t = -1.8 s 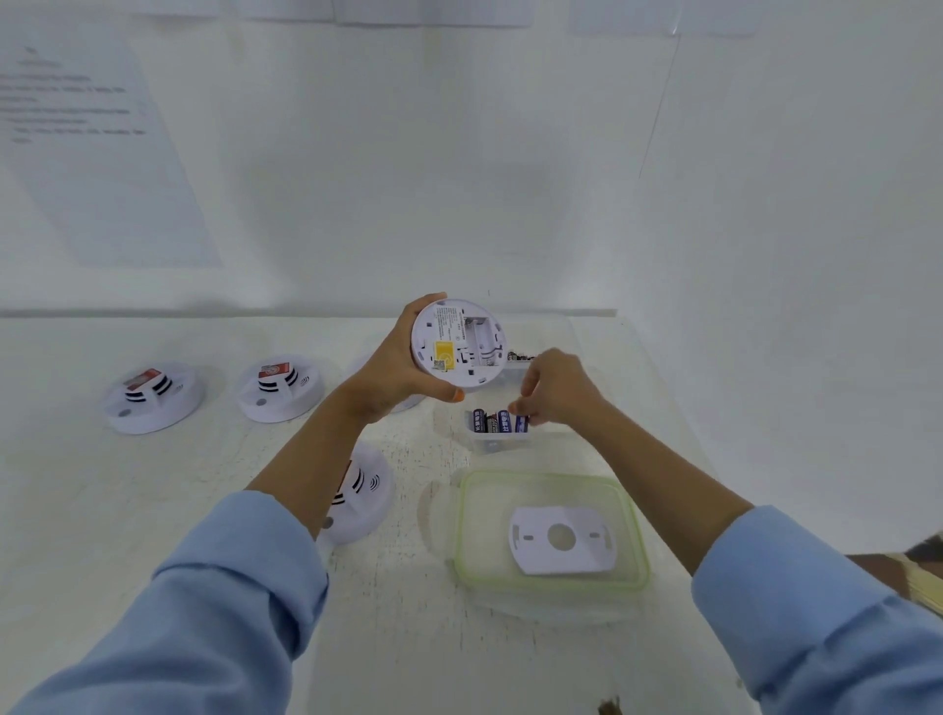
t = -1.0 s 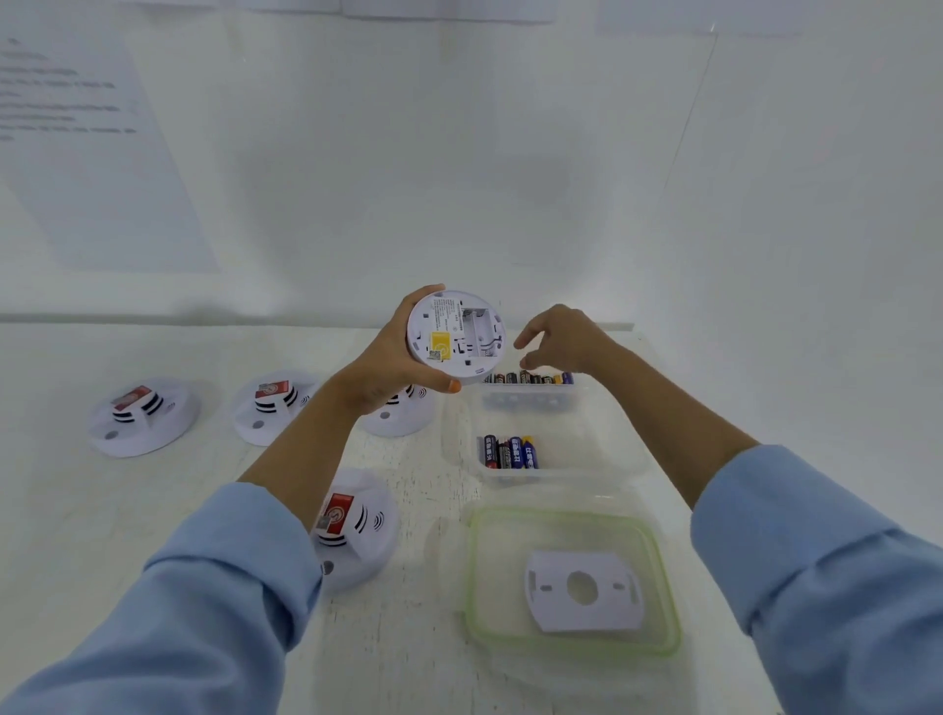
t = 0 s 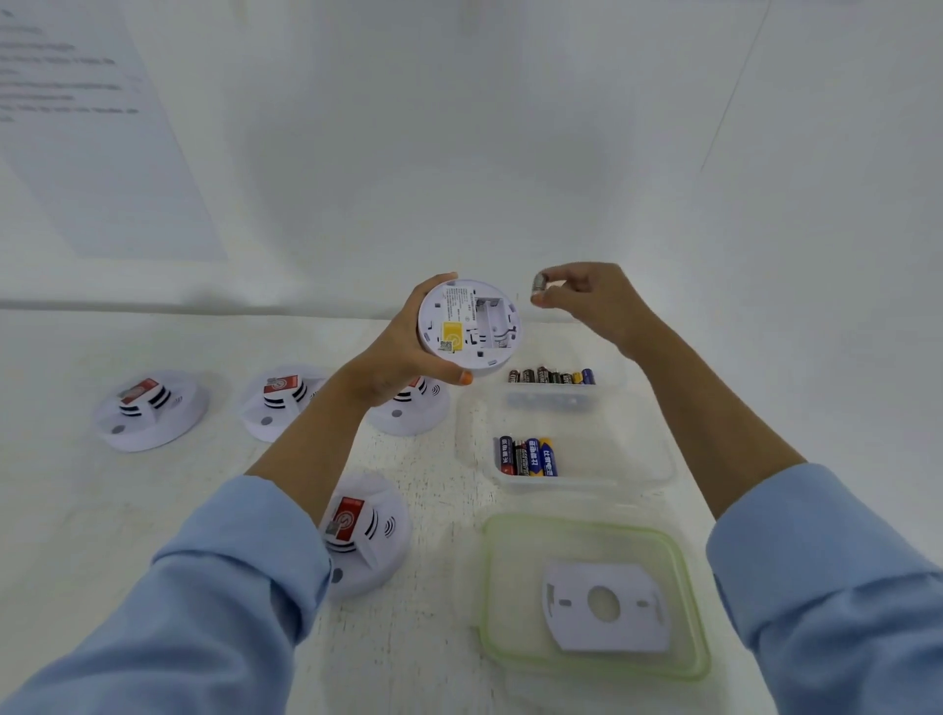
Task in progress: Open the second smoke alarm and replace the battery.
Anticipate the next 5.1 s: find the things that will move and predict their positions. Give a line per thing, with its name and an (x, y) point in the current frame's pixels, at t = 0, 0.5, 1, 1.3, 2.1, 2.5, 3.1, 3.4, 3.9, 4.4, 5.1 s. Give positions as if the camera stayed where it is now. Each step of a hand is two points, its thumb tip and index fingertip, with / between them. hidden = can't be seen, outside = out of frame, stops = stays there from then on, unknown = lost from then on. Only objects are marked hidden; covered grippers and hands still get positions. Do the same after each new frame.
white round smoke alarm: (469, 326) (477, 338) (482, 343) (478, 343) (471, 329) (467, 331) (477, 370) (473, 399) (482, 462) (474, 527) (482, 513)
white mounting plate: (604, 606) (604, 606) (604, 606) (604, 606) (604, 606) (604, 606) (604, 606) (604, 606) (604, 606) (601, 601) (594, 585)
black and red battery: (539, 284) (500, 338) (504, 343) (498, 342) (485, 326) (481, 328) (499, 368) (497, 397) (501, 456) (496, 523) (504, 512)
black and red battery: hidden hidden hidden hidden hidden (536, 299) (514, 364) (513, 395) (520, 457) (516, 526) (523, 515)
left hand: (466, 386)/(464, 289) (478, 405)/(480, 300) (480, 409)/(488, 304) (476, 408)/(483, 304) (464, 387)/(470, 296) (460, 389)/(465, 296) (470, 444)/(483, 330) (477, 487)/(481, 354) (485, 566)/(477, 401) (470, 646)/(482, 459) (467, 619)/(487, 453)
right hand: (531, 298)/(529, 297) (500, 360)/(490, 322) (507, 374)/(501, 338) (497, 365)/(495, 334) (515, 379)/(513, 371) (519, 316)/(532, 308) (516, 358)/(515, 328) (510, 387)/(506, 366) (554, 477)/(544, 435) (615, 634)/(578, 561) (602, 632)/(571, 535)

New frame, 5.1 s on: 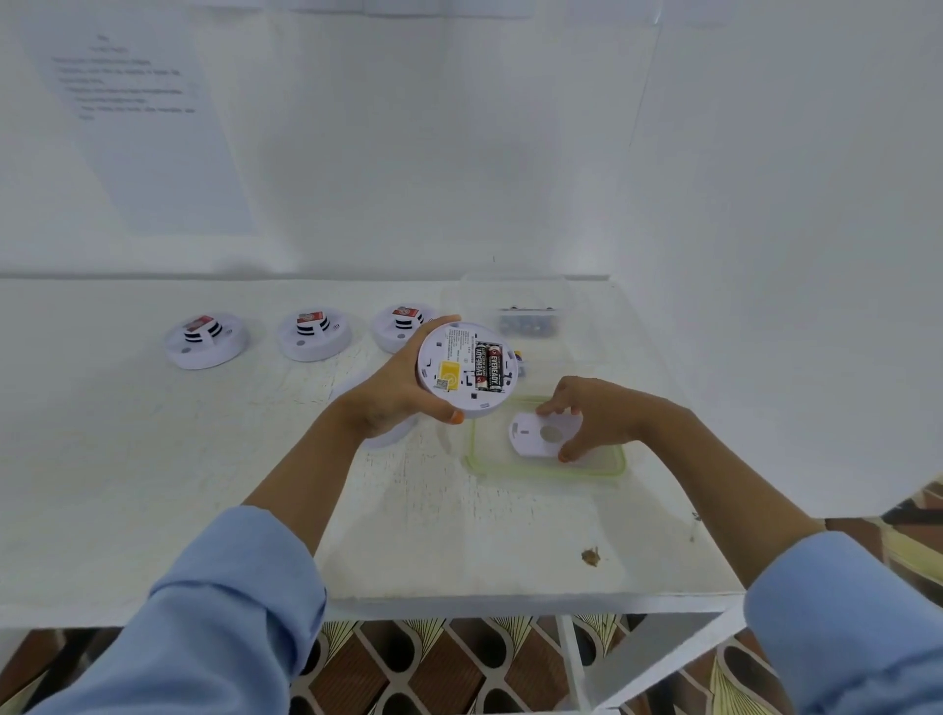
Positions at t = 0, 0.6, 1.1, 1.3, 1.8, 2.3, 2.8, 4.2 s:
white round smoke alarm: (467, 367) (473, 368) (476, 369) (476, 370) (476, 368) (474, 368) (468, 366) (221, 372)
white mounting plate: (550, 433) (534, 339) (484, 362) (483, 364) (479, 364) (477, 364) (474, 360) hidden
left hand: (458, 429)/(469, 333) (470, 432)/(480, 333) (475, 434)/(497, 337) (474, 434)/(492, 334) (471, 431)/(487, 331) (470, 431)/(478, 331) (476, 428)/(483, 337) (213, 421)/(215, 335)
right hand: (554, 459)/(534, 407) (535, 375)/(529, 314) (484, 393)/(468, 330) (483, 395)/(465, 329) (481, 397)/(472, 332) (478, 392)/(474, 345) (471, 382)/(466, 334) (208, 404)/(248, 330)

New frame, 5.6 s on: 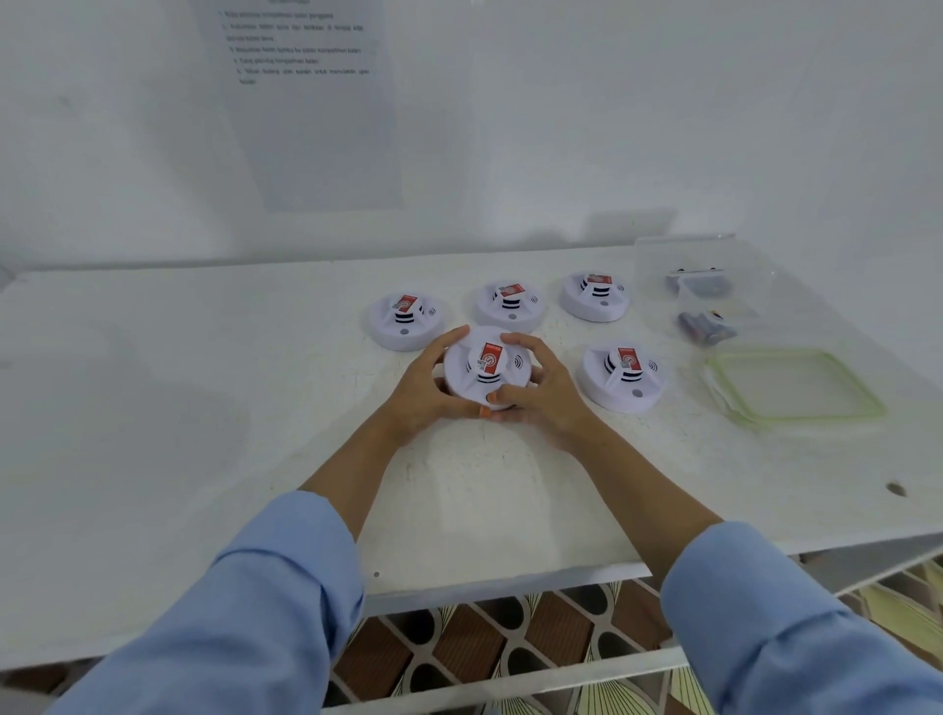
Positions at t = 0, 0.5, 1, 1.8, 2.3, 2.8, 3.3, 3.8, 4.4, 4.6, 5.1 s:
white round smoke alarm: (488, 367) (487, 368) (484, 374) (483, 376) (484, 376) (483, 376) (485, 377) (485, 376) (484, 375) (485, 379) (483, 393)
left hand: (489, 409)/(473, 334) (491, 413)/(474, 337) (479, 405)/(472, 336) (475, 403)/(471, 340) (476, 402)/(470, 338) (476, 403)/(470, 338) (476, 402)/(470, 339) (477, 403)/(471, 340) (477, 403)/(471, 339) (478, 406)/(471, 340) (473, 420)/(468, 354)
right hand: (488, 398)/(498, 342) (494, 392)/(498, 340) (505, 392)/(496, 350) (505, 392)/(495, 351) (505, 391)/(496, 351) (504, 392)/(494, 351) (505, 391)/(495, 351) (505, 392)/(495, 350) (503, 387)/(496, 349) (507, 392)/(494, 352) (508, 405)/(494, 365)

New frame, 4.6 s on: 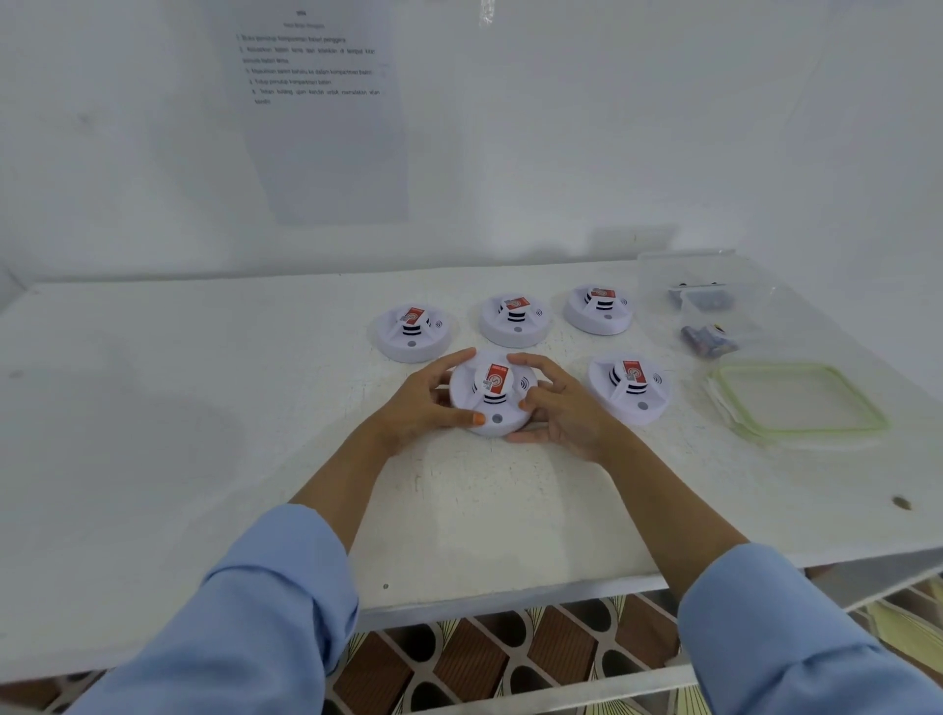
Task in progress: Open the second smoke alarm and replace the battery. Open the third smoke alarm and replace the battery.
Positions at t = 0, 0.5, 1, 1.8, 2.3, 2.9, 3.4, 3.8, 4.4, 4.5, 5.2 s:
white round smoke alarm: (598, 308) (598, 308) (598, 308) (598, 308) (602, 305) (620, 249) (735, 247) (771, 269) (765, 266) (765, 268) (760, 279)
left hand: (486, 418)/(479, 353) (481, 432)/(475, 367) (490, 409)/(474, 349) (613, 317)/(586, 271) (620, 331)/(584, 290) (629, 278)/(604, 229) (768, 289)/(713, 232) (782, 309)/(752, 240) (794, 308)/(751, 240) (790, 309)/(748, 231) (772, 319)/(762, 254)
right hand: (514, 405)/(502, 365) (516, 418)/(501, 377) (518, 395)/(507, 354) (614, 320)/(610, 279) (599, 331)/(608, 292) (626, 280)/(636, 227) (750, 282)/(748, 215) (806, 282)/(800, 211) (798, 292)/(765, 242) (788, 296)/(766, 238) (787, 312)/(754, 247)

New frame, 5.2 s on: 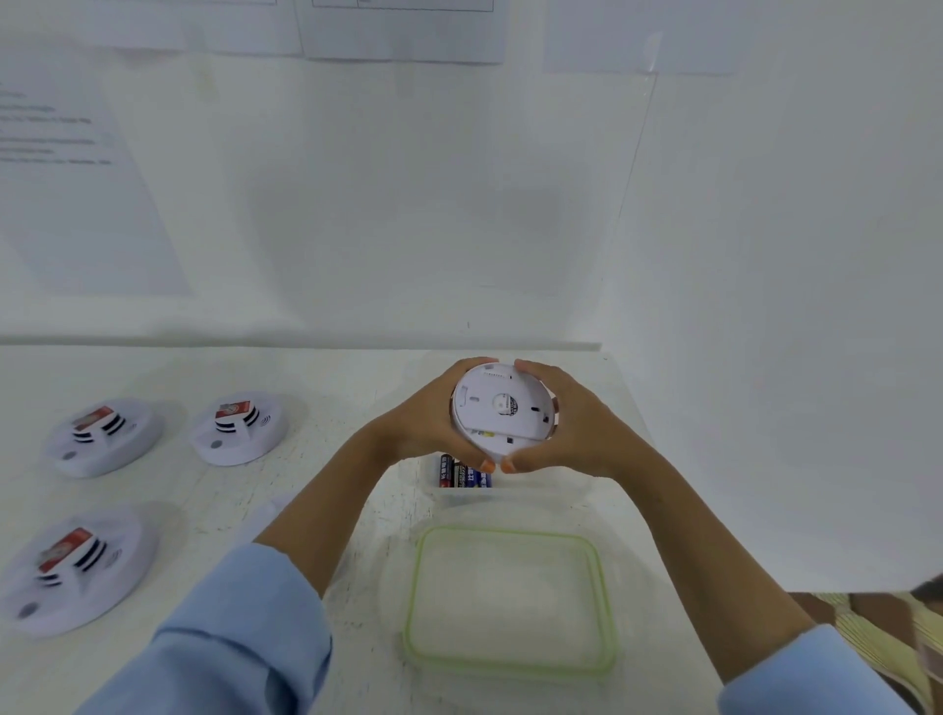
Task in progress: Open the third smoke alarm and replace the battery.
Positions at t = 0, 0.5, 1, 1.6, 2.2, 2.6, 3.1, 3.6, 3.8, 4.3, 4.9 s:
white round smoke alarm: (504, 410) (493, 399) stops
left hand: (493, 472)/(510, 377) (478, 463)/(501, 364) (479, 466)/(498, 366) (480, 457)/(494, 356) (482, 459)/(500, 360) (481, 458)/(495, 360) (480, 460)/(498, 362) (479, 456)/(499, 359) (481, 458)/(500, 358) (484, 462)/(507, 361) (481, 463)/(495, 353)
right hand: (499, 469)/(506, 366) (498, 431)/(493, 360) (500, 435)/(488, 379) (504, 424)/(490, 354) (510, 431)/(497, 370) (505, 427)/(495, 362) (505, 432)/(500, 369) (504, 429)/(494, 366) (498, 424)/(484, 362) (505, 429)/(492, 374) (503, 432)/(481, 357)

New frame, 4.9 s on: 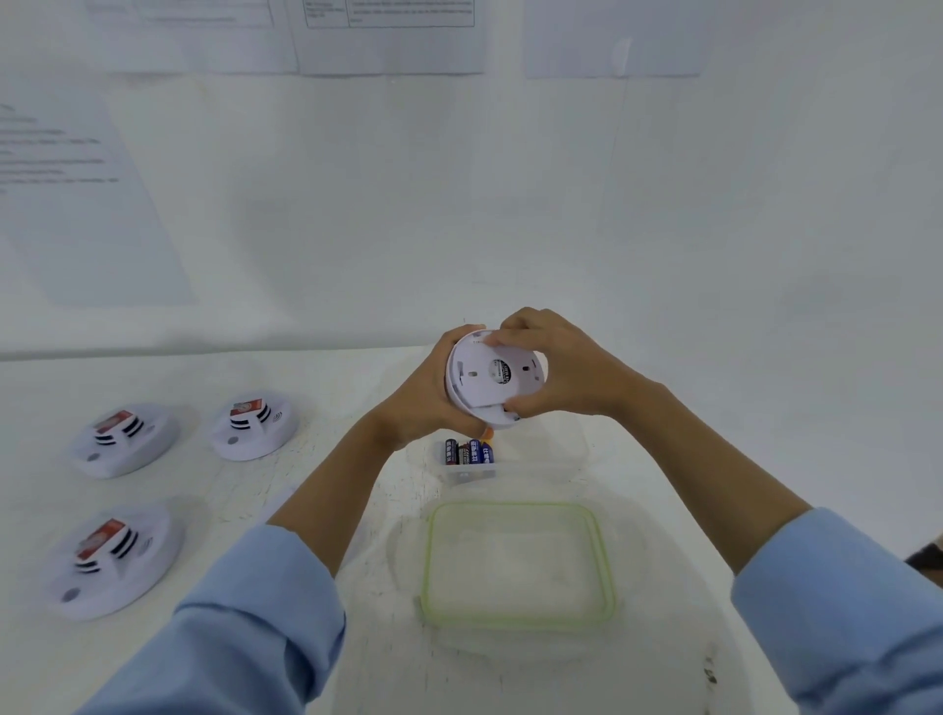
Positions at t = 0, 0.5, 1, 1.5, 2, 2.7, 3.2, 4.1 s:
white round smoke alarm: (492, 379) (474, 398) (470, 434) (445, 467) (462, 454) (482, 410) (476, 389) (452, 381)
white mounting plate: (498, 372) (489, 382) (544, 439) (552, 554) (541, 561) stops
black battery: hidden hidden (489, 420) (462, 460) (485, 450) (500, 406) (498, 385) (513, 429)
left hand: (486, 439)/(492, 339) (476, 467)/(484, 357) (480, 519)/(468, 387) (457, 560)/(437, 414) (456, 545)/(463, 405) (480, 488)/(483, 369) (474, 451)/(483, 349) (444, 439)/(454, 344)
right hand: (504, 409)/(481, 342) (492, 426)/(472, 354) (554, 484)/(532, 393) (564, 594)/(562, 547) (499, 485)/(488, 427) (500, 430)/(488, 381) (495, 410)/(497, 384) (512, 459)/(509, 414)

